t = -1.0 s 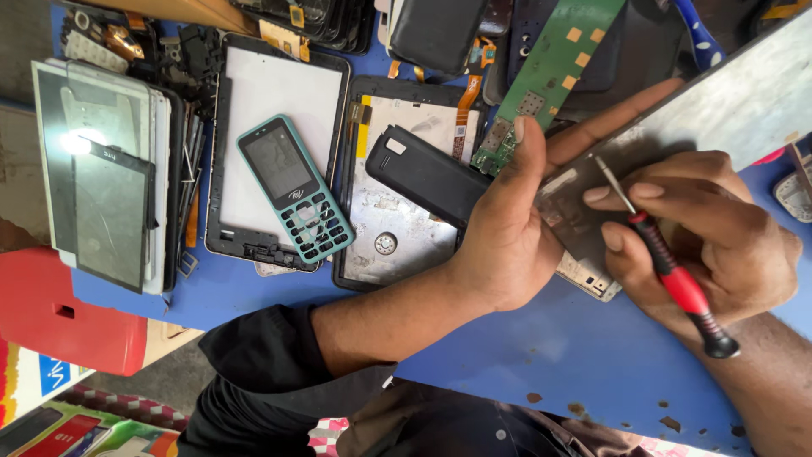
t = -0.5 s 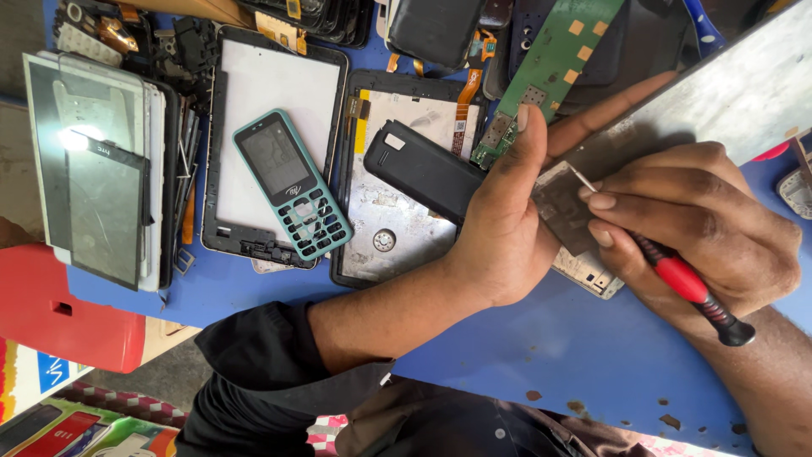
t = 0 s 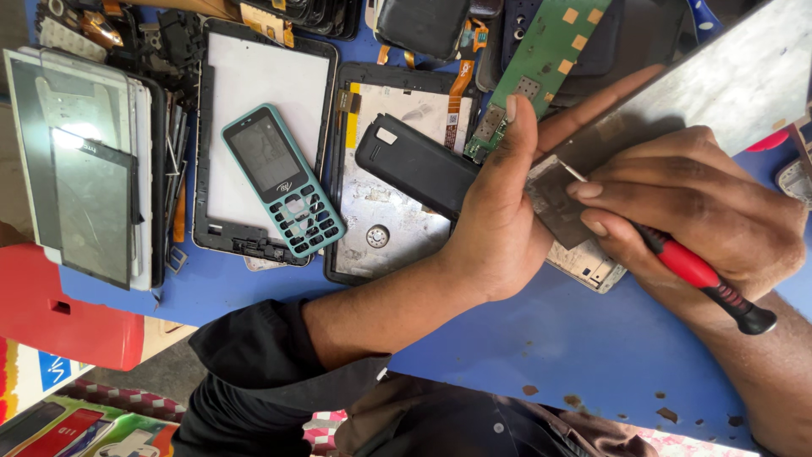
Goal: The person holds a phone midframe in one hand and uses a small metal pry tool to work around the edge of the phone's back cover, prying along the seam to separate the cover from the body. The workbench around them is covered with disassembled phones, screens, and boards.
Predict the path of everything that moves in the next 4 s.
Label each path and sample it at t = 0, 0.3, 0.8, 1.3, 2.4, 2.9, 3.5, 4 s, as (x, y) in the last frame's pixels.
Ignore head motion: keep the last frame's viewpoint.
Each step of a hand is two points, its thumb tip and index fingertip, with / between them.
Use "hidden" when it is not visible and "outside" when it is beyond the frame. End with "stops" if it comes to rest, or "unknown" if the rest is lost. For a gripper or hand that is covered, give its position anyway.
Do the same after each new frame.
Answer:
red and black screwdriver: (676, 256) (682, 257) (681, 242) (678, 245) (689, 244) (686, 245) (689, 244) (678, 252)
right hand: (572, 211)/(597, 191) (569, 221)/(590, 201) (580, 195)/(600, 182) (581, 195)/(597, 186) (581, 201)/(600, 188) (580, 202)/(605, 190) (571, 199)/(598, 185) (577, 210)/(602, 192)

